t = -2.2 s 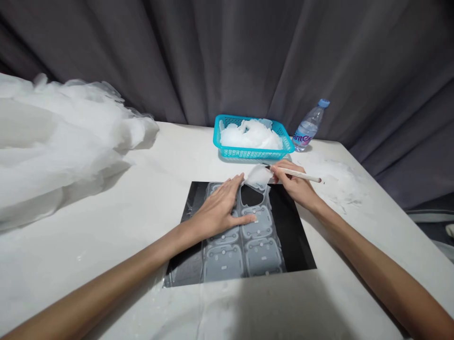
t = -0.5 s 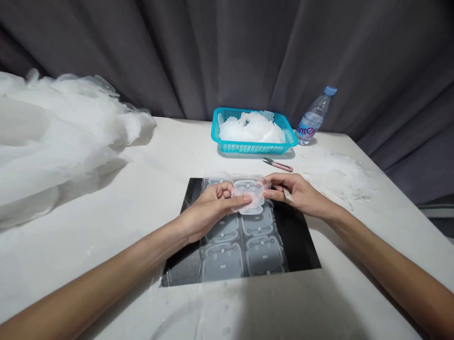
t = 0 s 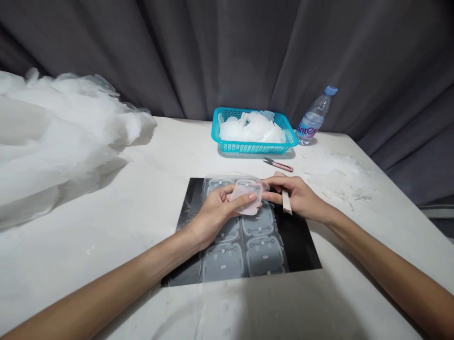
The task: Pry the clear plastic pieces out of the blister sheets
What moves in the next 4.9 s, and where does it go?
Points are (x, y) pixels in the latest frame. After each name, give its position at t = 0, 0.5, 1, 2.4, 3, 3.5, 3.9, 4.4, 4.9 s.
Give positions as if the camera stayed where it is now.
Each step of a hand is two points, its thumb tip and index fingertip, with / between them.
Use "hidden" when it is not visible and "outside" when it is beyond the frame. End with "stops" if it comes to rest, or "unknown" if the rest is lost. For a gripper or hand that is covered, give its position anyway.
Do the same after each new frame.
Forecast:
white craft knife: (286, 201) (284, 208) (281, 203) (261, 182) (265, 188) (264, 189) (261, 193) (251, 214) (254, 217)
clear plastic piece: (246, 197) (245, 197) (247, 205) (240, 211) (241, 210) (242, 210) (237, 209) (237, 204) (250, 200)
left hand: (260, 194)/(256, 191) (260, 198)/(253, 192) (265, 207)/(256, 205) (249, 203)/(243, 213) (249, 205)/(245, 208) (252, 205)/(234, 217) (239, 195)/(238, 196) (240, 192)/(240, 198) (240, 193)/(232, 199)
right hand: (262, 196)/(255, 192) (261, 203)/(251, 191) (269, 205)/(257, 196) (244, 194)/(250, 198) (251, 198)/(254, 201) (250, 197)/(252, 201) (246, 190)/(248, 198) (232, 210)/(244, 196) (246, 196)/(245, 197)

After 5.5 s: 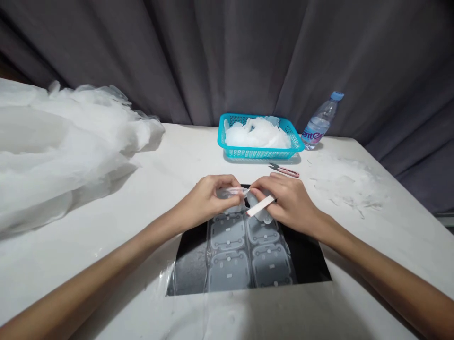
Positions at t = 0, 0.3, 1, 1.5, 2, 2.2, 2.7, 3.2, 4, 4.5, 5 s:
white craft knife: (262, 205) (262, 226) (261, 235) (267, 231) (269, 209) (276, 202) (274, 223) (283, 246) (297, 223) (304, 186) (362, 140)
clear plastic piece: (260, 208) (261, 209) (257, 207) (257, 206) (265, 206) (268, 197) (260, 195) (248, 211) (249, 218) (278, 189) hidden
clear plastic piece: (228, 193) (226, 197) (227, 197) (227, 200) (229, 203) (230, 204) (227, 200) (227, 200) (227, 200) (227, 200) (224, 197)
left hand: (246, 197)/(243, 202) (249, 200)/(239, 204) (247, 197)/(246, 200) (251, 203)/(249, 201) (251, 203)/(247, 201) (248, 209)/(243, 204) (251, 190)/(251, 194) (256, 202)/(266, 193) (256, 207)/(245, 207) (252, 217)/(245, 199) (231, 224)/(233, 205)
right hand: (255, 191)/(254, 195) (253, 205)/(252, 202) (251, 206)/(257, 210) (256, 202)/(256, 203) (258, 195)/(258, 200) (270, 180)/(271, 186) (267, 192)/(265, 191) (261, 212)/(257, 195) (263, 206)/(266, 208) (290, 181)/(292, 185) (348, 142)/(350, 155)

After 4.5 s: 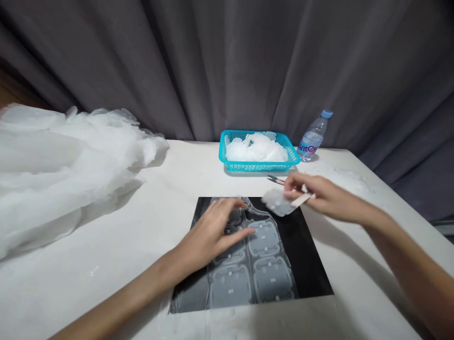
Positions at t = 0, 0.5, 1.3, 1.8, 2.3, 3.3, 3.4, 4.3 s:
white craft knife: (302, 199) (353, 154) (261, 221) (260, 224) (266, 229) (270, 229) stops
left hand: (254, 230)/(247, 212) (234, 238)/(236, 219) (236, 243)/(235, 212) stops
right hand: (288, 194)/(290, 198) (341, 156)/(345, 167) (239, 229)/(237, 229) (238, 231)/(235, 233) (244, 232)/(237, 234) (251, 231)/(245, 234) stops

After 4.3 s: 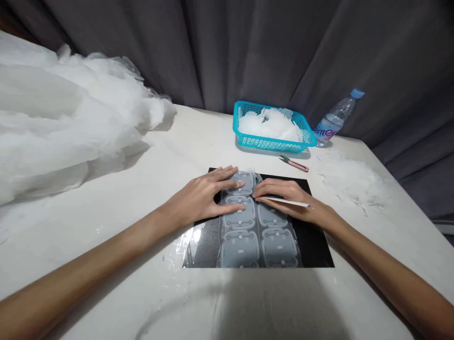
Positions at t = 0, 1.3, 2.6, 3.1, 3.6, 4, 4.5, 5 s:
white craft knife: (283, 200) (272, 207) (258, 181) (261, 184) (256, 185) (287, 166) (281, 194) (292, 198)
clear plastic piece: (239, 184) (239, 184) (238, 199) (237, 198) (244, 206) (245, 196) (244, 193) (247, 198)
left hand: (244, 210)/(242, 184) (244, 203)/(239, 166) (248, 191)/(238, 190) (248, 187)/(243, 195) (247, 212)/(254, 224) (250, 184)/(247, 188) (250, 193)/(242, 186) (250, 193)/(249, 195)
right hand: (262, 200)/(254, 203) (247, 196)/(238, 193) (244, 174)/(241, 179) (247, 186)/(246, 192) (259, 186)/(256, 187) (268, 167)/(262, 160) (259, 201)/(261, 199) (259, 198)/(260, 196)

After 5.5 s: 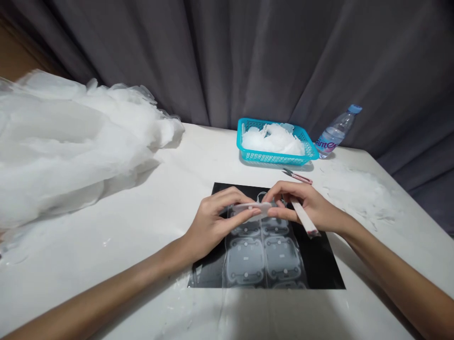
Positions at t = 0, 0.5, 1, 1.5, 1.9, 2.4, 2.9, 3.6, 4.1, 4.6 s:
white craft knife: (304, 216) (308, 227) (320, 217) (283, 208) stops
pink thread snips: (298, 177) (298, 177) (298, 177) (299, 174) (299, 174) (290, 193) (282, 207) (279, 209) (278, 209) (280, 204)
clear plastic piece: (252, 211) (252, 215) (257, 217) (256, 229) (258, 232) (258, 230) (254, 229) (252, 226) stops
left hand: (257, 214)/(259, 211) (258, 218)/(262, 214) (256, 219)/(262, 216) (267, 217)/(264, 220) (269, 219)/(265, 223) (266, 217)/(261, 220) (257, 222)/(262, 219) (261, 222)/(262, 219) (259, 221)/(261, 220) (258, 219)/(260, 218)
right hand: (267, 217)/(266, 209) (268, 216)/(266, 212) (275, 211)/(274, 212) (294, 178)/(299, 176) (302, 174)/(302, 178) (291, 199)/(277, 191) (286, 210)/(269, 202) (283, 212)/(265, 207) (282, 213)/(265, 205) (284, 207)/(269, 204)

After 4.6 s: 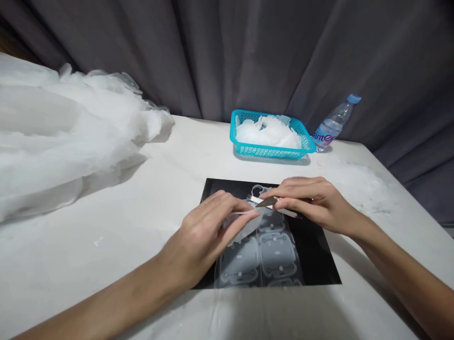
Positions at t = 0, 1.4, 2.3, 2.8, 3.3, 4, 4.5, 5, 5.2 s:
white craft knife: (274, 206) (274, 206) (274, 206) (276, 206) (279, 185) (294, 182) (302, 181) stops
pink thread snips: (273, 201) (299, 166) (295, 169) (300, 167) stops
clear plastic piece: (242, 226) (248, 231) (248, 218) (246, 203) (246, 210) (245, 204) (232, 147) (241, 129) hidden
left hand: (250, 218)/(253, 216) (253, 219)/(244, 198) (251, 211)/(248, 207) (246, 192)/(236, 195) (250, 211)/(244, 200) (248, 205)/(241, 189) (237, 149)/(228, 136) (246, 129)/(243, 123) (244, 127)/(242, 121)
right hand: (277, 204)/(262, 201) (295, 167)/(299, 169) (293, 172)/(290, 172) (279, 219)/(288, 207) (288, 202)/(273, 189) (295, 196)/(276, 182) (292, 187)/(287, 185) stops

